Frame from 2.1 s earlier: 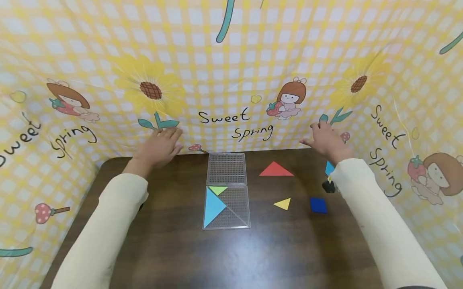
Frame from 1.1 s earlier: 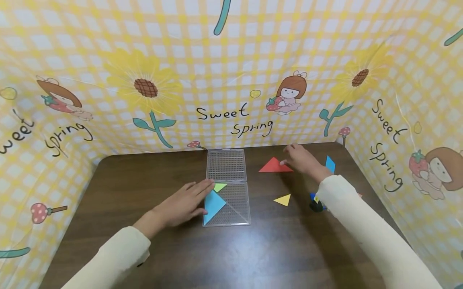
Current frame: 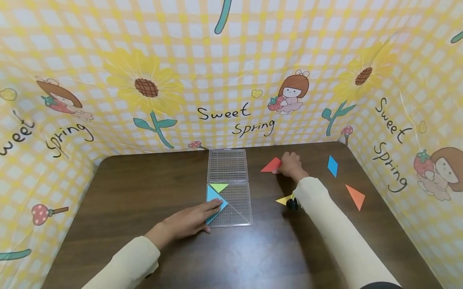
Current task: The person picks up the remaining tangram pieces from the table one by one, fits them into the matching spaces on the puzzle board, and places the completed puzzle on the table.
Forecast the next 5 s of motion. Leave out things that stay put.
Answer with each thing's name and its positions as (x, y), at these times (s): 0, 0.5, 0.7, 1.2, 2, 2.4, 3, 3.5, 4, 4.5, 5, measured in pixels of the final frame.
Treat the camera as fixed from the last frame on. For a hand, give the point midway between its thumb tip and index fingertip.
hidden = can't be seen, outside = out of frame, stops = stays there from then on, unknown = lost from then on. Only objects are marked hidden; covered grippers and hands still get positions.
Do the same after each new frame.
large red triangle piece: (275, 166) (277, 167) (278, 166) (279, 159) (271, 160) (270, 162) (269, 165) (265, 169) (258, 174) (249, 184) (245, 191)
right hand: (271, 164) (274, 163) (274, 163) (276, 158) (268, 159) (267, 162) (266, 164) (261, 167) (254, 171) (246, 180) (241, 186)

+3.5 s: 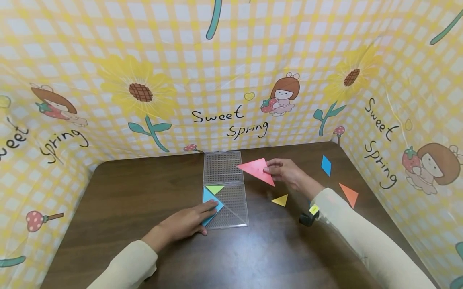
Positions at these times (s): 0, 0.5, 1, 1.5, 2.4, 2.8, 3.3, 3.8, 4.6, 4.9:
large red triangle piece: (259, 169) (253, 174) (244, 184) (240, 192) (232, 203) (231, 207) (229, 213) (227, 216) stops
right hand: (255, 167) (249, 172) (241, 181) (236, 187) (230, 197) (228, 202) (225, 207) (223, 211) stops

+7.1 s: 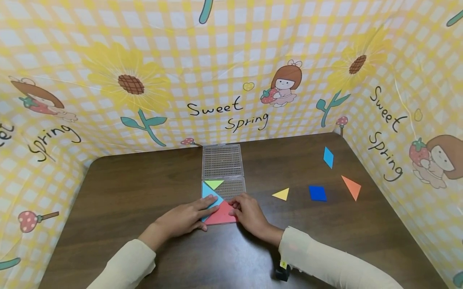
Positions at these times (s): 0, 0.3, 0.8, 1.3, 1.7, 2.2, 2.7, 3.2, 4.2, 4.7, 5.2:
light blue parallelogram piece: (328, 157) (328, 157) (328, 157) (328, 157) (328, 157) (328, 157) (328, 157) (328, 157) (326, 161) (325, 158) (321, 149)
right hand: (221, 207) (221, 207) (234, 187) (268, 156) (282, 149) (296, 143) (307, 146) (314, 157) (320, 155) (320, 155) (314, 144)

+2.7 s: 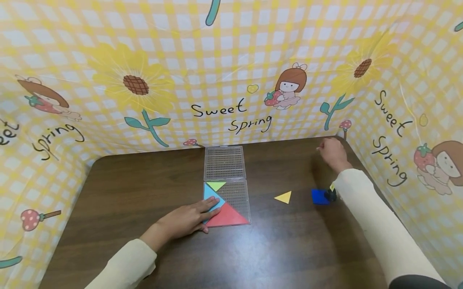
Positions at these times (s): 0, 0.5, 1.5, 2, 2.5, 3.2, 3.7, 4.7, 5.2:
light blue parallelogram piece: (332, 161) (332, 161) (329, 164) (329, 161) (325, 152) (318, 148) (310, 146) (296, 147) (289, 149)
right hand: (310, 148) (317, 160) (323, 158) (323, 158) (318, 147) (311, 143) (303, 142) (288, 142) (280, 143)

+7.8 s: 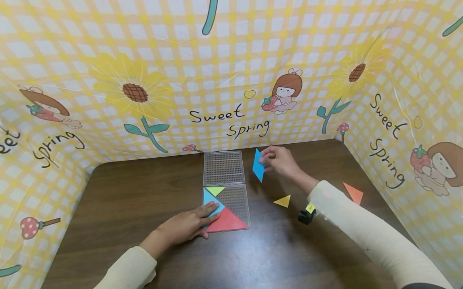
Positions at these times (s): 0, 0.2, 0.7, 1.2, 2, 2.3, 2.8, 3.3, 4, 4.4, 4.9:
light blue parallelogram piece: (259, 165) (257, 167) (253, 171) (249, 176) (243, 187) (242, 191) (242, 198) (243, 203) (243, 207) stops
right hand: (252, 158) (250, 159) (245, 163) (241, 168) (235, 180) (234, 184) (234, 190) (231, 192) (231, 196) stops

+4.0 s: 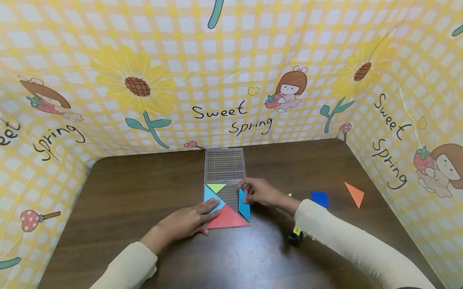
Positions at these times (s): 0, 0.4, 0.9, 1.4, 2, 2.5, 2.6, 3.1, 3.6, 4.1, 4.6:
right hand: (232, 194) (232, 196) (230, 195) (229, 195) (228, 197) (229, 194) (232, 190) (268, 182) (284, 183) (294, 187) (305, 195)

